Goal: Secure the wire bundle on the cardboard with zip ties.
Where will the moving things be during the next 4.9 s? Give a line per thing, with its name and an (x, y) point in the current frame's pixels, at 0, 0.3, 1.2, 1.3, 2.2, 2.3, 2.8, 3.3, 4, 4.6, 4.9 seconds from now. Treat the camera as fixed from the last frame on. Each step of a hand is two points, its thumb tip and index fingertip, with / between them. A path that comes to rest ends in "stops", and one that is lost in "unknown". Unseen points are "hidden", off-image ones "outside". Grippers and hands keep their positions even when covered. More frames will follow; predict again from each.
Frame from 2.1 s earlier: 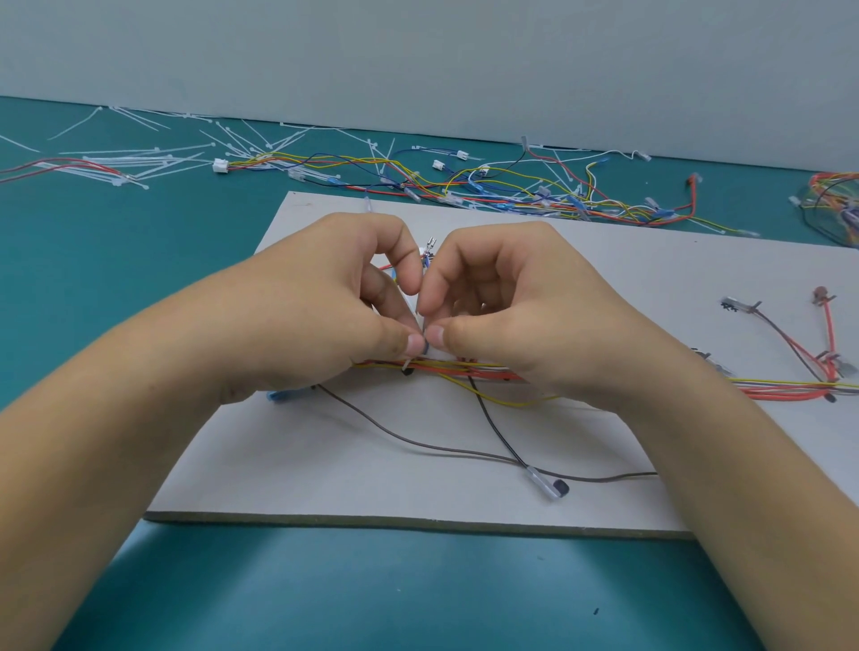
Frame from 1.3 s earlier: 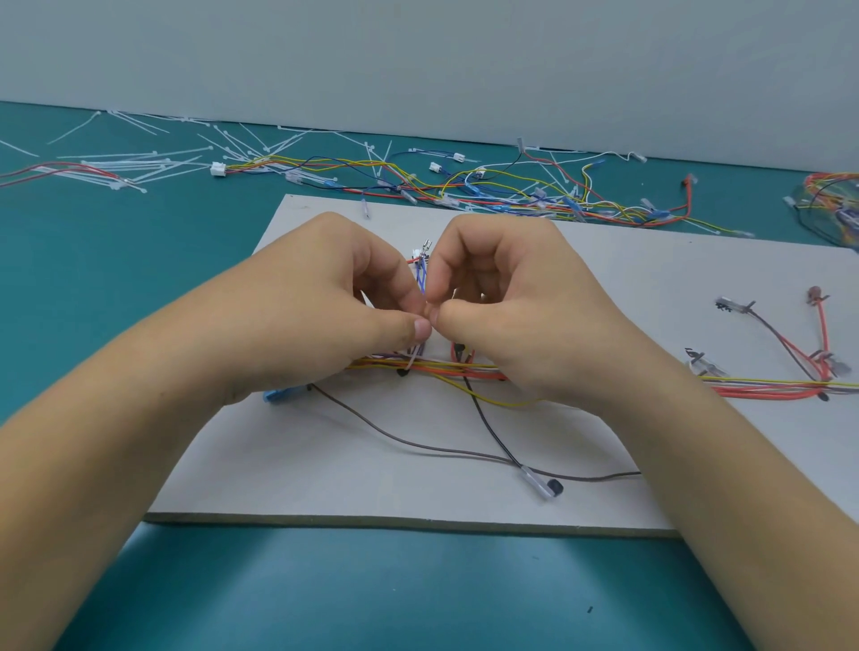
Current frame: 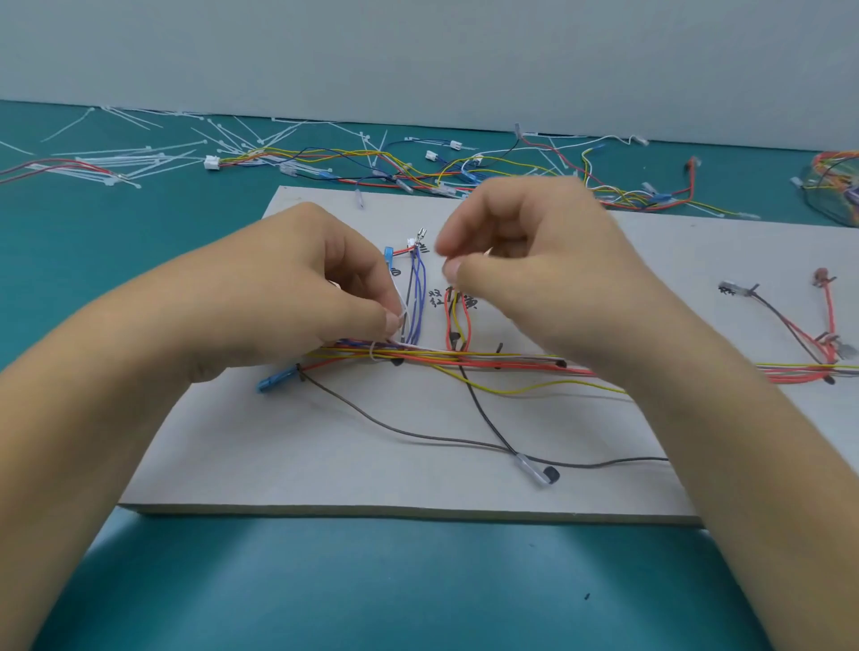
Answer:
white zip tie: (377, 345) (385, 347) (410, 316) (412, 309) (396, 327) (399, 328) (403, 319) (404, 306) stops
multicolored wire bundle: (459, 360) (459, 360) (457, 357) (457, 358) (451, 358) (451, 357) (456, 358) (461, 359) (435, 355) (434, 356) (469, 359)
left hand: (401, 318)/(402, 319) (407, 319)/(403, 317) (402, 330)/(393, 338) (403, 332)/(393, 340) (401, 334)/(391, 344) (401, 334)/(391, 345) (397, 335)/(387, 344) (407, 325)/(395, 326) (446, 337)/(431, 303) (450, 384)/(443, 305) (458, 367)/(430, 325)
right hand: (449, 271)/(445, 271) (410, 293)/(417, 312) (442, 269)/(439, 285) (443, 267)/(442, 282) (412, 295)/(422, 311) (418, 297)/(425, 313) (427, 290)/(439, 310) (465, 326)/(473, 343) (459, 417)/(447, 414) (450, 367)/(462, 382) (469, 280)/(474, 302)

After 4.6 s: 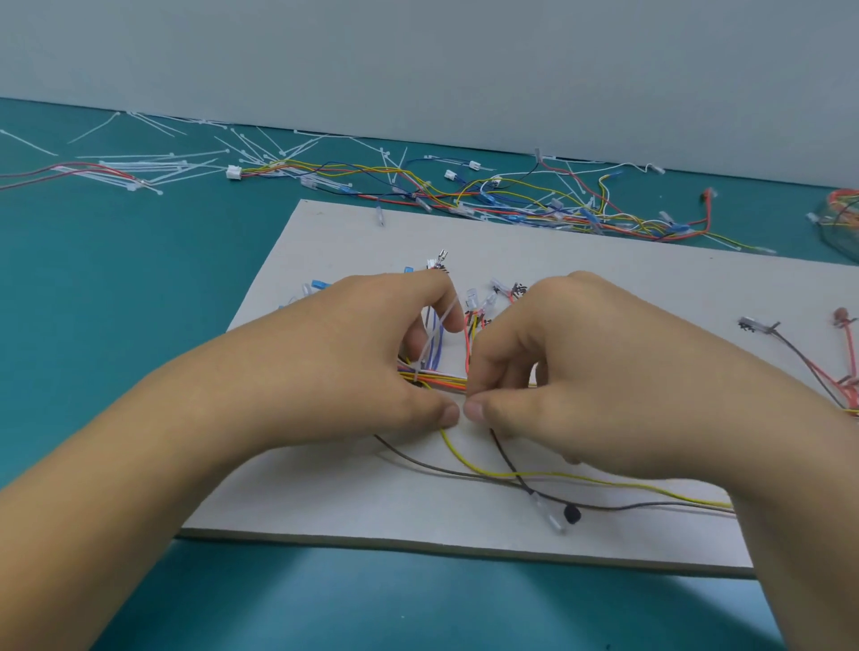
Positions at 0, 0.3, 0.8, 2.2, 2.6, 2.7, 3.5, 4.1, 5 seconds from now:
white zip tie: hidden hidden hidden (524, 150) (572, 246) (573, 248) (533, 277) (522, 285) (528, 290)
multicolored wire bundle: (456, 384) (491, 389) stops
left hand: (471, 414)/(466, 332) (481, 398)/(451, 352) (468, 412)/(452, 357) (476, 407)/(462, 335) (498, 307)/(464, 274) (492, 289)/(467, 264) (501, 335)/(503, 356) (500, 345)/(486, 362) (494, 348)/(478, 361)
right hand: (473, 398)/(486, 414) (494, 309)/(500, 332) (543, 205)/(518, 211) (530, 154)/(527, 161) (565, 246)/(574, 260) (572, 255)/(583, 267) (527, 296)/(533, 295) (537, 259)/(542, 256) (545, 274)/(552, 248)

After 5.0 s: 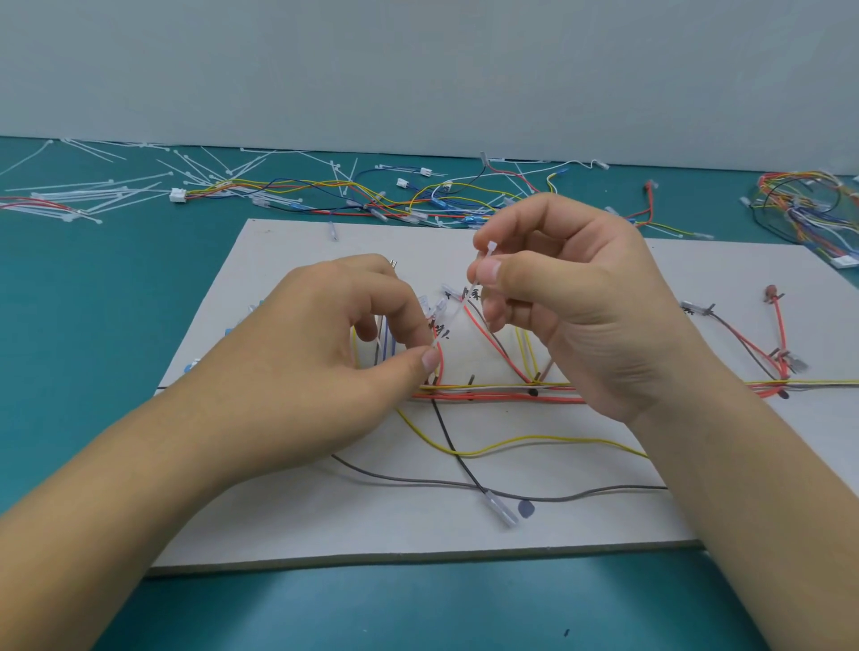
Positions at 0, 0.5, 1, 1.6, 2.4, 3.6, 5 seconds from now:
white zip tie: (463, 295) (465, 289) (506, 261) (481, 336) (468, 348) (456, 355) (441, 337)
left hand: (435, 355)/(421, 368) (422, 340)/(412, 356) (418, 353)/(419, 359) (419, 346)/(414, 347) (401, 335)/(392, 343) (445, 353)/(447, 357) (424, 335)/(438, 343)
right hand: (479, 278)/(482, 253) (496, 265)/(508, 251) (533, 250)/(549, 238) (519, 317)/(517, 311) (502, 333)/(499, 328) (467, 353)/(464, 352) (452, 338)/(454, 340)

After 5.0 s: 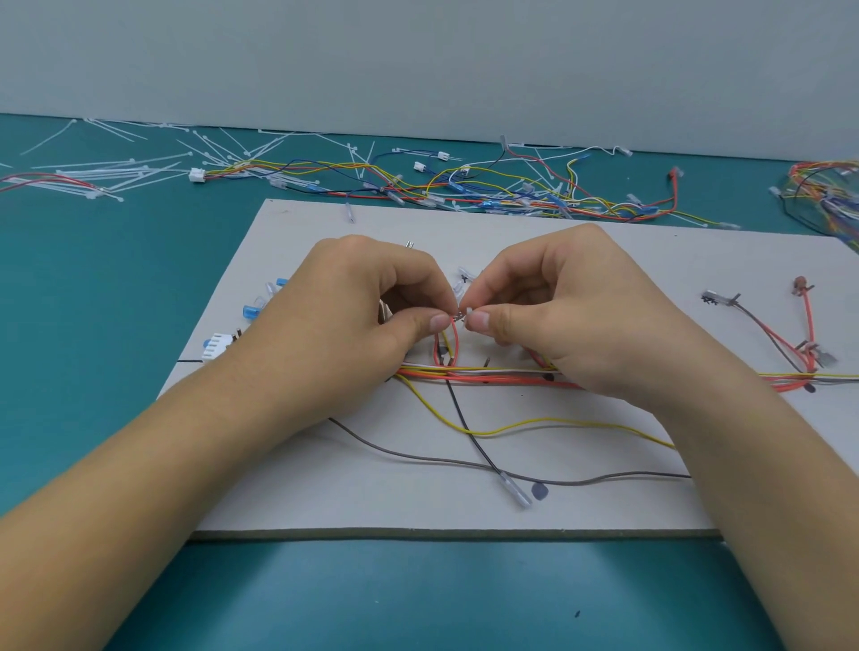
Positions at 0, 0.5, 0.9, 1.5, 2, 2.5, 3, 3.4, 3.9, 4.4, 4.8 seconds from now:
left hand: (440, 316)/(455, 324) (444, 326)/(456, 319) (443, 322)/(451, 324) (448, 322)/(455, 324) (451, 325)/(458, 323) (449, 328)/(450, 310) (436, 330)/(450, 303) (440, 327)/(442, 316) (444, 328)/(443, 316) (454, 317)/(450, 311) (448, 314)/(452, 323)

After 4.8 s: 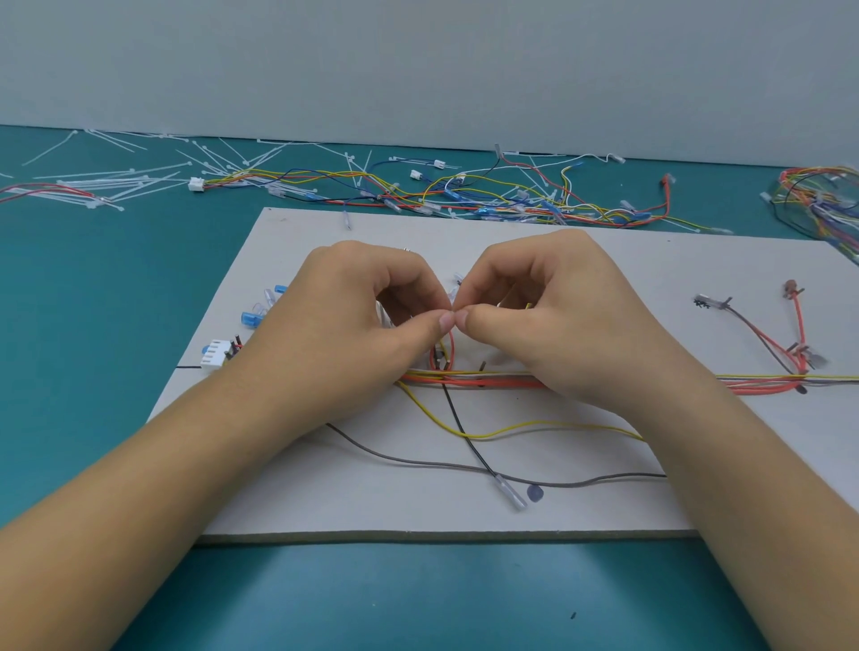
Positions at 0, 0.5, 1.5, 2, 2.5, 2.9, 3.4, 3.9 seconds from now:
left hand: (444, 318)/(447, 327) (438, 320)/(441, 333) (438, 325)/(438, 338) (441, 327)/(444, 336) (441, 326)/(445, 336) (443, 328)/(442, 338) (439, 333)/(439, 341) (439, 335)/(441, 340)
right hand: (465, 317)/(463, 323) (472, 309)/(468, 316) (490, 298)/(489, 307) (476, 306)/(476, 311) (462, 304)/(473, 315) (467, 304)/(477, 313) (479, 293)/(491, 302) (486, 282)/(497, 291)

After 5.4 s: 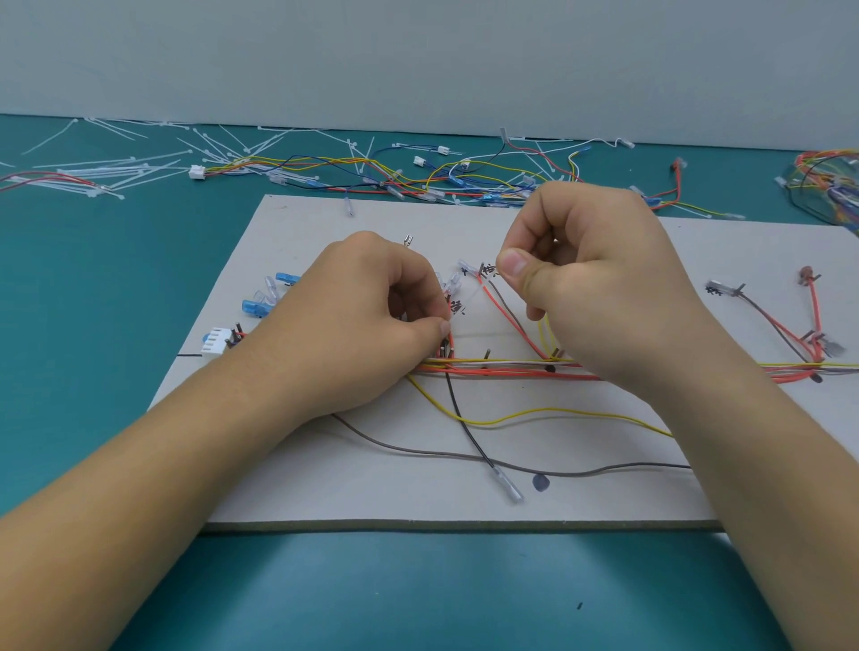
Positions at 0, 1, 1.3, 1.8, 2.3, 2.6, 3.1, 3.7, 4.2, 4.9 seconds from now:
multicolored wire bundle: (464, 368) (464, 368) (464, 368) (464, 368) (465, 368) (465, 370) (467, 368) (473, 370) (416, 379) (427, 378)
left hand: (437, 321)/(441, 332) (436, 319)/(441, 333) (437, 322)/(442, 330) (448, 321)/(454, 329) (438, 341)/(459, 348) (441, 346)/(454, 353) (448, 345)/(440, 358) (449, 353)/(435, 361) (384, 363)/(387, 359) (403, 338)/(380, 344)
right hand: (498, 257)/(509, 268) (504, 259)/(510, 268) (501, 255)/(511, 264) (521, 258)/(525, 286) (542, 323)/(542, 338) (541, 364)/(555, 352) (546, 360)/(559, 356) (567, 349)/(574, 352) (515, 361)/(521, 366) (476, 217)/(447, 220)

